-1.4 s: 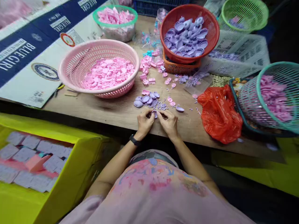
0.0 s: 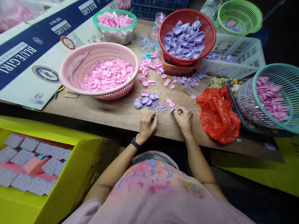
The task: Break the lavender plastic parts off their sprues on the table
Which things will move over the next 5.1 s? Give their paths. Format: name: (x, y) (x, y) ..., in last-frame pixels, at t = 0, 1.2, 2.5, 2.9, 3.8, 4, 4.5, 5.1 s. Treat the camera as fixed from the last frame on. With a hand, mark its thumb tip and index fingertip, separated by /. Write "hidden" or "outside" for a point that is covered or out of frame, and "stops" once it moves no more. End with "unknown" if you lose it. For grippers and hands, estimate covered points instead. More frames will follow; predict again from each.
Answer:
lavender plastic shell piece: (173, 110) (178, 107) stops
lavender plastic shell piece: hidden (150, 108) (154, 116) (154, 115) (153, 113) stops
left hand: (156, 117)/(158, 113) (145, 112)/(148, 113) (152, 114)/(153, 111) (152, 113)/(154, 112) (152, 113)/(153, 110) (152, 113)/(153, 110) (152, 113)/(154, 112) (152, 112)/(154, 114)
right hand: (176, 110)/(174, 112) (159, 111)/(157, 111) (161, 111)/(161, 109) (157, 113)/(157, 113) (155, 113)/(155, 113) stops

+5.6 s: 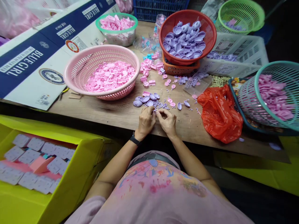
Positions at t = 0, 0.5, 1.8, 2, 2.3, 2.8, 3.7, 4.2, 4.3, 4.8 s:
lavender plastic shell piece: (155, 111) (183, 111) (187, 108) stops
lavender plastic shell piece: hidden hidden hidden hidden hidden hidden (141, 100) (146, 105) (147, 107) (154, 110)
left hand: (153, 112)/(155, 110) (161, 117)/(162, 113) (158, 119)/(162, 108) (159, 113)/(160, 114) (159, 114)/(160, 114) (152, 107)/(153, 106) (147, 105)/(148, 104) (148, 106)/(148, 106) (149, 106)/(150, 106) (154, 110)/(155, 109)
right hand: (156, 112)/(156, 114) (179, 109)/(178, 112) (143, 130)/(139, 116) (156, 107)/(153, 103) (158, 104)/(157, 103) (159, 104)/(160, 105) (159, 108)/(159, 107) (155, 110)/(156, 110) stops

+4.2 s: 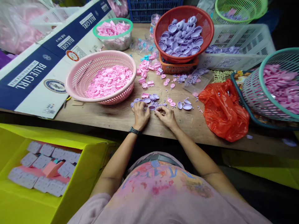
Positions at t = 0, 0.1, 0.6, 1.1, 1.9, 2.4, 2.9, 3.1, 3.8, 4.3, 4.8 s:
lavender plastic shell piece: (145, 107) (146, 109) (153, 111) (156, 113) (192, 93) (186, 94) stops
lavender plastic shell piece: hidden hidden hidden hidden hidden hidden (133, 105) (135, 106) (134, 109) (134, 111) (146, 116)
left hand: (147, 107)/(147, 108) (149, 107)/(149, 107) (154, 111)/(154, 110) (156, 113)/(156, 115) (167, 119)/(171, 112) (164, 117)/(168, 115) (147, 110)/(149, 108) (138, 108)/(137, 104) (137, 111)/(135, 105) (132, 111)/(134, 110) (147, 116)/(146, 114)
right hand: (155, 111)/(155, 112) (156, 110)/(156, 110) (157, 111)/(156, 112) (157, 112)/(157, 114) (189, 92)/(187, 94) (172, 100)/(172, 100) (165, 105)/(163, 105) (171, 98)/(170, 98) (159, 113)/(159, 114) (163, 114)/(162, 115) (167, 116)/(165, 117)

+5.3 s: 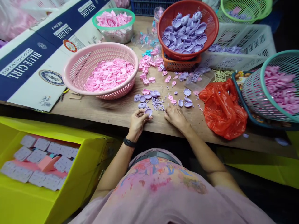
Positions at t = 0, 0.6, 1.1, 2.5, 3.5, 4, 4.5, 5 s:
lavender plastic shell piece: (149, 113) (150, 115) (151, 114) (153, 115) (157, 115) (161, 114) (190, 96) hidden
left hand: (151, 114)/(145, 112) (151, 112)/(147, 113) (152, 113)/(152, 110) (152, 116)/(155, 113) (155, 119)/(159, 115) (161, 118)/(162, 112) (141, 108)/(140, 102) (144, 107)/(142, 103)
right hand: (167, 113)/(165, 112) (164, 112)/(165, 113) (156, 114)/(156, 117) (157, 117)/(157, 119) (161, 119)/(161, 120) (166, 111)/(165, 114) (189, 94)/(187, 95) (175, 103)/(175, 104)

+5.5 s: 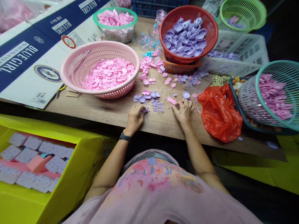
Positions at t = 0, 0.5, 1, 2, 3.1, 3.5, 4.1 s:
lavender plastic shell piece: (144, 110) (145, 113) (146, 112) (149, 112) (150, 113) (156, 113) (184, 102)
left hand: (143, 112)/(146, 110) (140, 115)/(141, 112) (148, 113)/(144, 111) (148, 114)/(150, 110) (149, 115)/(150, 112) (156, 117)/(156, 111) (142, 99)/(140, 98)
right hand: (173, 105)/(175, 106) (170, 110)/(170, 111) (155, 115)/(156, 115) (151, 115)/(150, 116) (152, 115)/(151, 117) (159, 111)/(158, 113) (181, 99)/(179, 98)

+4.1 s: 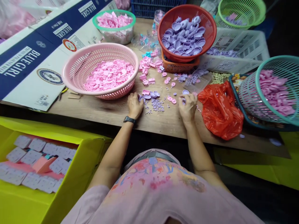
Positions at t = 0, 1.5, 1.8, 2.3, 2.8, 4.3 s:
lavender plastic shell piece: (141, 99) (150, 113) (152, 113) (152, 113) (151, 113) (186, 98)
left hand: (142, 99)/(140, 98) (151, 112)/(148, 112) (153, 112)/(150, 112) (152, 112)/(152, 112) (151, 113)/(153, 113) (147, 100)/(147, 100)
right hand: (181, 98)/(179, 97) (171, 106)/(168, 106) (168, 108)/(166, 107) (155, 113)/(154, 113) (153, 113)/(151, 114) (185, 97)/(184, 97)

